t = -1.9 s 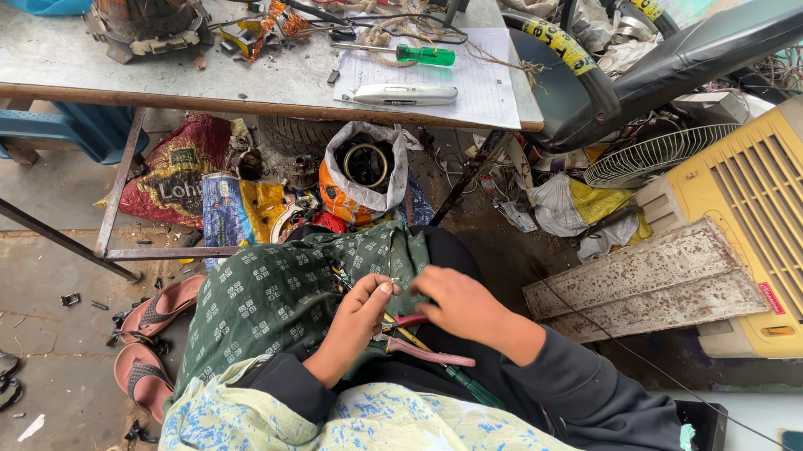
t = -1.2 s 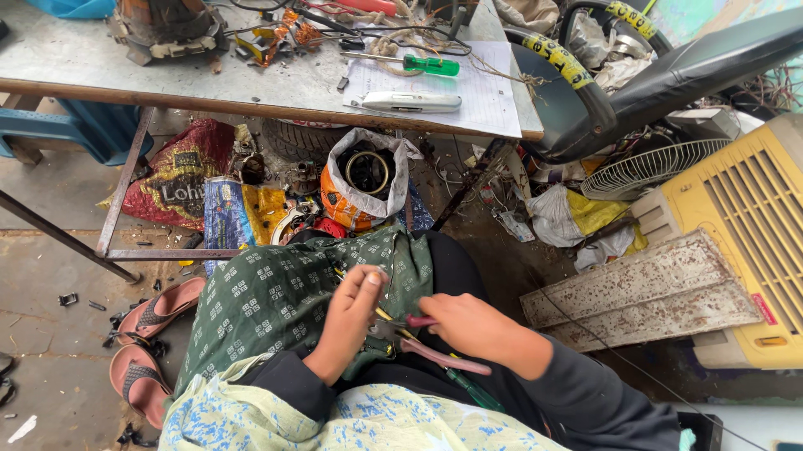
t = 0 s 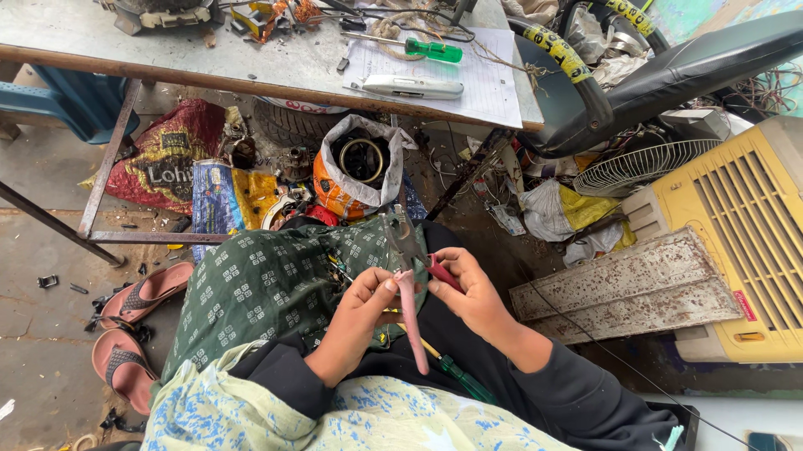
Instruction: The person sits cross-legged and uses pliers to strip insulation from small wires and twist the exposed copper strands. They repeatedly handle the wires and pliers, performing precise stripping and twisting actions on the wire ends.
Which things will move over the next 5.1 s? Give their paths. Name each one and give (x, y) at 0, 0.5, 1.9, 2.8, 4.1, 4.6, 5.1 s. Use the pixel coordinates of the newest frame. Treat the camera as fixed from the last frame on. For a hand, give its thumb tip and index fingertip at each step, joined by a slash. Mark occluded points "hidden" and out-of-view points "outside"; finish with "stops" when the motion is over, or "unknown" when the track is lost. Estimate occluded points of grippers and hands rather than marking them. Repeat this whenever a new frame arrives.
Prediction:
pliers with pink and red handles: (415, 268) (416, 271) (410, 275) (414, 275) (416, 286) (407, 292) (405, 289)
copper wire coil on a small core: (397, 277) (405, 282) (411, 288) (413, 288) (363, 255) (375, 265) (370, 270)
left hand: (390, 282)/(402, 288) (399, 289)/(407, 294) (402, 297)/(413, 298) (404, 296)/(418, 293) (354, 262)/(365, 260) (370, 271)/(377, 276) (369, 275)/(373, 279)
right hand: (432, 283)/(433, 259) (416, 305)/(416, 279) (415, 309)/(425, 275) (422, 319)/(402, 282) (437, 323)/(402, 292) (424, 336)/(394, 288) (419, 321)/(403, 292)

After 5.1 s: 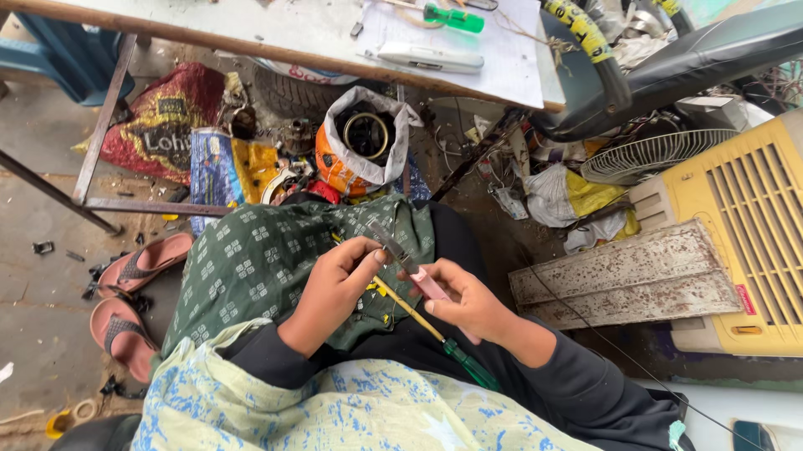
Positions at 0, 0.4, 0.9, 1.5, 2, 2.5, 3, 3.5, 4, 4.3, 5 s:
pliers with pink and red handles: (417, 272) (424, 278) (431, 286) (420, 293) (421, 293) (418, 292) (420, 298) (417, 296) (427, 292) (423, 296) (433, 297)
copper wire coil on a small core: (383, 251) (395, 260) (406, 274) (407, 269) (400, 267) (400, 266) (397, 264) (391, 259) (396, 261) (396, 269) (393, 286)
left hand: (382, 256)/(385, 261) (392, 268)/(394, 265) (404, 286)/(403, 282) (401, 279)/(400, 279) (397, 275)/(398, 280) (398, 276)/(398, 281) (393, 271)/(398, 276) (390, 267)/(393, 274) (394, 269)/(394, 277) (395, 278)/(395, 285) (417, 306)/(403, 285)
right hand: (430, 305)/(414, 275) (420, 306)/(408, 278) (415, 308)/(410, 298) (419, 322)/(400, 289) (418, 315)/(398, 314) (410, 320)/(385, 306) (419, 320)/(389, 293) (414, 317)/(399, 314) (415, 311)/(402, 316) (414, 316)/(400, 316) (421, 319)/(412, 322)

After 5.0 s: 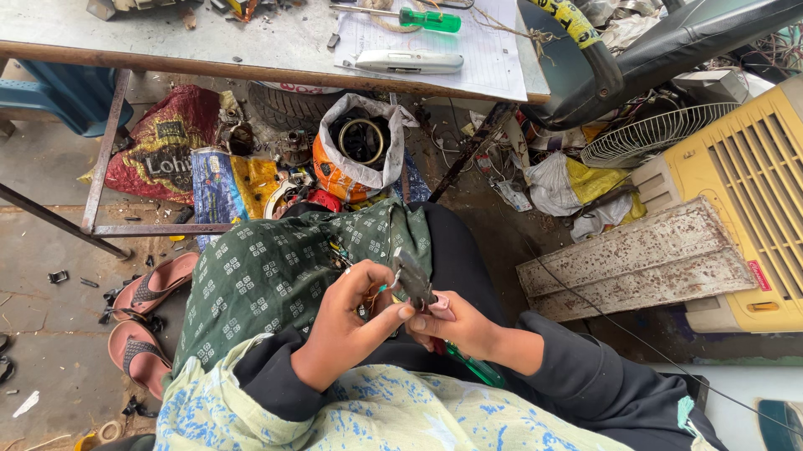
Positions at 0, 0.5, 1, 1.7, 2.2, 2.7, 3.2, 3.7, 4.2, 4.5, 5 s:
pliers with pink and red handles: (425, 298) (417, 307) (390, 318) (399, 336) (398, 349) (416, 296) (420, 286) (417, 289) (399, 293) (404, 287) (414, 313)
copper wire coil on a small core: (381, 291) (363, 298) (329, 325) (335, 361) (336, 389) (351, 286) (362, 271) (358, 274) (352, 267) (350, 263) (362, 267)
left hand: (407, 308)/(392, 289) (421, 326)/(438, 298) (416, 319)/(426, 330) (436, 352)/(436, 357) (442, 352)/(439, 368) (389, 301)/(334, 225) (370, 279)/(361, 239) (372, 278)/(369, 266) (358, 270)/(359, 259) (353, 268)/(358, 247) (364, 274)/(371, 263)
right hand: (415, 320)/(407, 324) (417, 330)/(403, 323) (414, 366)/(387, 358) (407, 405)/(373, 349) (402, 405)/(387, 332) (409, 323)/(394, 312) (413, 311)/(399, 299) (409, 313)/(396, 302) (404, 322)/(388, 306) (409, 320)/(395, 283) (417, 324)/(417, 293)

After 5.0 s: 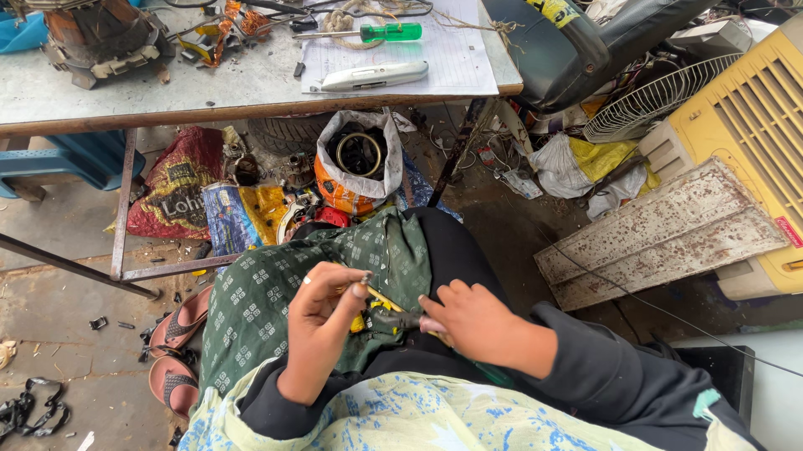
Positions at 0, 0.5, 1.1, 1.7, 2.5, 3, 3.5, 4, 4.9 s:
copper wire coil on a small core: (355, 283) (402, 309) (402, 311) (410, 306) (399, 312) (402, 310) (412, 312) (410, 305) (424, 293)
left hand: (359, 289)/(364, 278) (406, 310)/(410, 301) (416, 314)/(412, 306) (406, 311)/(407, 301) (416, 313)/(404, 309) (409, 307)/(404, 304) (417, 316)/(414, 311) (411, 310)/(413, 310) (417, 297)/(428, 296)
right hand: (426, 331)/(422, 300) (420, 319)/(430, 290) (419, 316)/(423, 304) (426, 310)/(424, 302) (419, 313)/(421, 305) (423, 309)/(424, 303) (433, 293)/(430, 300) (426, 303)/(431, 290) (445, 291)/(438, 285)

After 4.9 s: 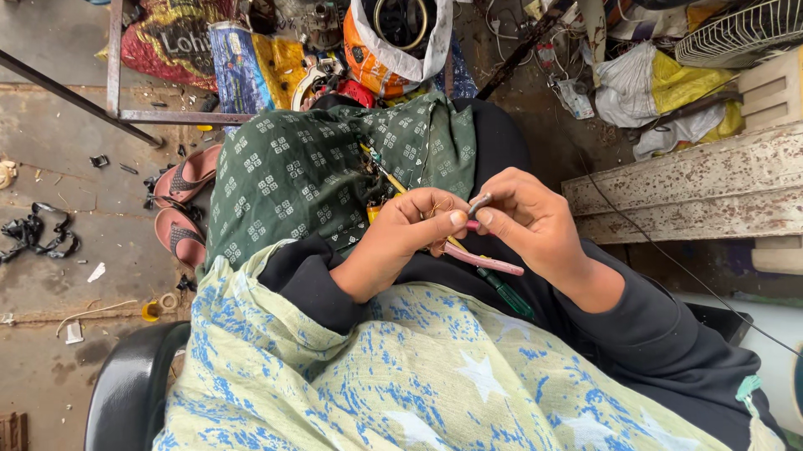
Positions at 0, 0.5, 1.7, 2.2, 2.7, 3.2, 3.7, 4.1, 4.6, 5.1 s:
copper wire coil on a small core: (462, 212) (463, 215) (453, 219) (443, 218) (443, 230) (441, 226) (445, 224) stops
left hand: (454, 216)/(465, 216) (464, 224)/(464, 222) (462, 225)/(465, 213) (452, 225)/(451, 210) (449, 236)/(452, 223) (448, 234)/(452, 220) (455, 232)/(451, 222) (454, 233)/(452, 222) (462, 241)/(464, 213) (461, 242)/(468, 217)
right hand: (486, 214)/(479, 206) (482, 220)/(481, 216) (494, 212)/(491, 199) (461, 235)/(461, 218) (462, 233)/(462, 225) (463, 229)/(464, 223) (469, 221)/(470, 215) (467, 223)/(466, 217) (474, 212)/(474, 204) (474, 215)/(480, 208)

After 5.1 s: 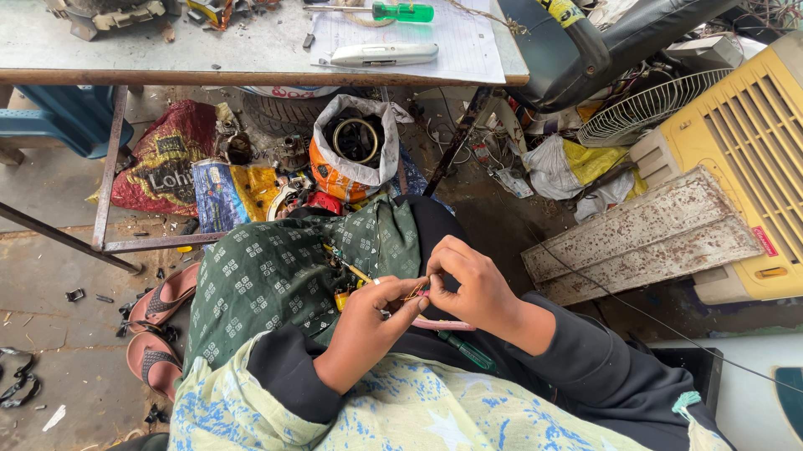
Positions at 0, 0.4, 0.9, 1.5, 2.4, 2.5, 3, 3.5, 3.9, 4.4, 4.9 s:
copper wire coil on a small core: (414, 291) (410, 285) (406, 292) (402, 292) (402, 291) (401, 288) (397, 283) (397, 291) (397, 294) (391, 286) (391, 287)
left hand: (425, 304)/(428, 282) (412, 293)/(415, 282) (414, 294)/(409, 291) (417, 297)/(408, 291) (415, 296)/(409, 291) (412, 292)/(407, 287) (408, 289)/(405, 285) (412, 295)/(407, 288) (416, 299)/(408, 288) (410, 290)/(405, 284) (405, 294)/(402, 288)
right hand: (433, 279)/(436, 273) (430, 283)/(423, 266) (423, 293)/(430, 285) (422, 294)/(428, 288) (419, 300)/(430, 294) (419, 300)/(424, 293) (420, 287)/(413, 292) (422, 297)/(425, 292) (419, 299)/(423, 288) (424, 290)/(420, 280) (418, 295)/(415, 286)

